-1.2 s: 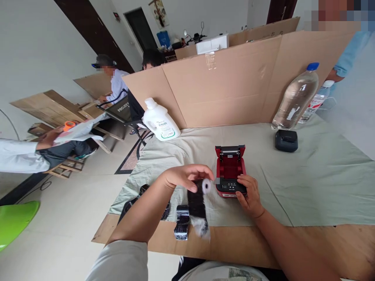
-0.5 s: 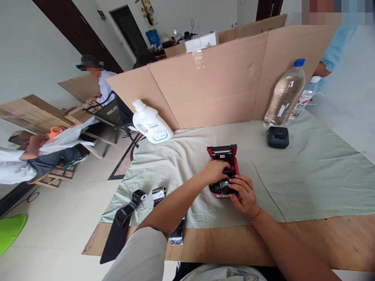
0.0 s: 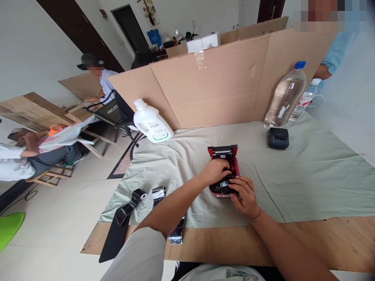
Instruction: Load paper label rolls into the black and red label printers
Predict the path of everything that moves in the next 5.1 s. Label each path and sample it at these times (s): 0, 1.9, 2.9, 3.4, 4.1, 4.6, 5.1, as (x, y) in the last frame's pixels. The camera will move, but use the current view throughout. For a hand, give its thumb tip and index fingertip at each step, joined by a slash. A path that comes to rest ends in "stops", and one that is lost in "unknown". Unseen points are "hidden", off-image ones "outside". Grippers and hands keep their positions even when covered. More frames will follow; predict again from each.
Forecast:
red and black label printer: (226, 168) (228, 174) (182, 151) (167, 143) stops
small black label printer: (278, 138) (278, 138) (278, 138) (274, 133) (223, 173) (225, 175) (225, 176)
left hand: (231, 171)/(230, 171) (212, 178)/(216, 169) unknown
right hand: (232, 192)/(228, 187) (246, 180)/(237, 169) (225, 189)/(222, 180) (262, 139)/(273, 128) (219, 184)/(223, 168) (227, 171)/(233, 162) (230, 173)/(234, 167)

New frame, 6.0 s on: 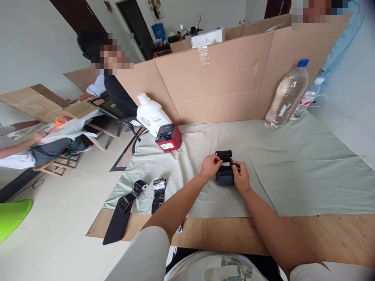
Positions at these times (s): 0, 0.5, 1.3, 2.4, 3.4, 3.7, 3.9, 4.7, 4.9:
black label paper roll: (172, 221) (172, 221) (172, 221) (180, 213) (226, 166) (224, 166) (224, 166) hidden hidden
white roll with dark label strip: (226, 164) (228, 165) (176, 185) hidden (149, 213) stops
left hand: (219, 160)/(220, 160) (226, 166)/(225, 165) (179, 185)/(184, 180) (175, 206)/(180, 200) (225, 166)/(226, 164) (219, 149)/(219, 145) (216, 154)/(219, 146) (225, 178)/(223, 166) (207, 171)/(208, 165)
right hand: (234, 164)/(233, 164) (234, 165)/(233, 164) (234, 165)/(232, 162) (232, 165)/(232, 162) (231, 171)/(231, 160) (229, 168)/(228, 170) (228, 170)/(229, 168) (230, 169)/(227, 164) (220, 175)/(225, 163)

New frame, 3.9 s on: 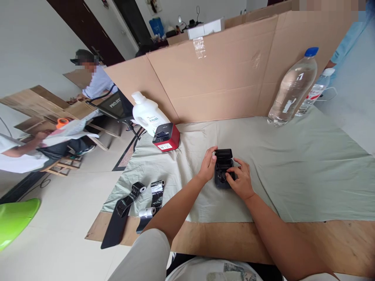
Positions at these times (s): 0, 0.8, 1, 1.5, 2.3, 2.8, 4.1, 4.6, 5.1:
red and black label printer: (166, 137) (166, 137) (166, 137) (166, 137) (166, 137) (176, 138) (218, 167) stops
small black label printer: (224, 170) (223, 171) (222, 172) (251, 140) (279, 135) stops
left hand: (214, 155)/(217, 147) (224, 181)/(222, 168) (205, 174)/(207, 166) (219, 181)/(222, 178) (161, 149)/(162, 148) (164, 140)/(166, 136) (203, 171)/(205, 159) (204, 174)/(205, 153) (206, 173)/(205, 153)
right hand: (227, 172)/(228, 170) (229, 171)/(226, 166) (219, 177)/(224, 164) (246, 150)/(253, 135) (194, 143)/(194, 132) (186, 150)/(187, 135) (225, 177)/(223, 169) (223, 177)/(224, 168) (223, 179)/(230, 163)

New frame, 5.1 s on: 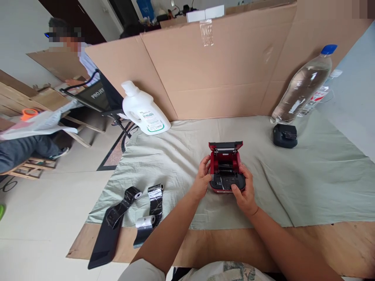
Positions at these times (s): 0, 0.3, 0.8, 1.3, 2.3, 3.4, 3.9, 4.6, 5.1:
black label paper roll: (225, 169) (225, 169) (228, 169) (190, 183) (164, 201) stops
black and white label roll: (155, 197) (155, 197) (155, 197) (156, 191) (159, 174) (226, 171) hidden hidden hidden
left hand: (214, 178)/(210, 155) (212, 167)/(216, 159) (226, 168)/(227, 164) (190, 181)/(193, 171) (159, 187)/(164, 174) (218, 152)/(219, 141) (216, 184)/(219, 170) (218, 184)/(218, 173) unknown
right hand: (234, 185)/(241, 167) (243, 190)/(240, 168) (242, 187)/(239, 169) (241, 185)/(238, 170) (239, 184)/(237, 170) (237, 186)/(232, 181) (232, 192)/(241, 173) (228, 188)/(237, 173) (237, 186)/(241, 164)

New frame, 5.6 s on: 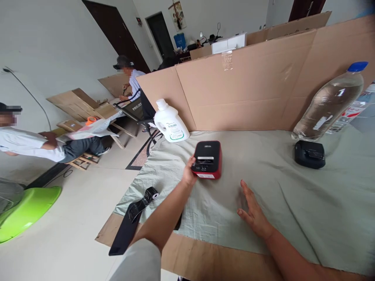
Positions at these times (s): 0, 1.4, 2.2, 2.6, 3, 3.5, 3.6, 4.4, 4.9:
red and black label printer: (207, 159) (182, 144) stops
small black label printer: (309, 155) (302, 152) (237, 201) (240, 202) stops
left hand: (195, 157)/(197, 154) (243, 210)/(246, 194) (225, 195)/(230, 184) (232, 196)/(233, 179) (231, 197)/(234, 181) (236, 202)/(234, 180) (237, 197)/(233, 179) (231, 186)/(230, 174) (242, 192)/(242, 189)
right hand: (236, 210)/(242, 183) (290, 159)/(305, 148) (241, 214)/(239, 207) (242, 205)/(252, 188) (241, 205)/(252, 187) (250, 200)/(252, 192) (251, 200)/(252, 193) (251, 201)/(250, 188) (252, 201)/(250, 191)

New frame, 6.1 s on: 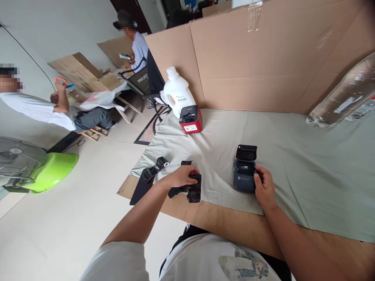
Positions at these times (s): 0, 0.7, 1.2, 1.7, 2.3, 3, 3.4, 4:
white roll with dark label strip: (175, 191) (172, 182) (231, 197) (249, 168) (254, 167) (250, 167) (249, 167) (247, 167)
left hand: (196, 182)/(199, 176) (170, 184)/(173, 178) (228, 200)/(235, 189) (247, 171)/(249, 168) (248, 173)/(248, 171) (248, 170)/(252, 165) (250, 170)/(251, 167) (238, 154)/(244, 153)

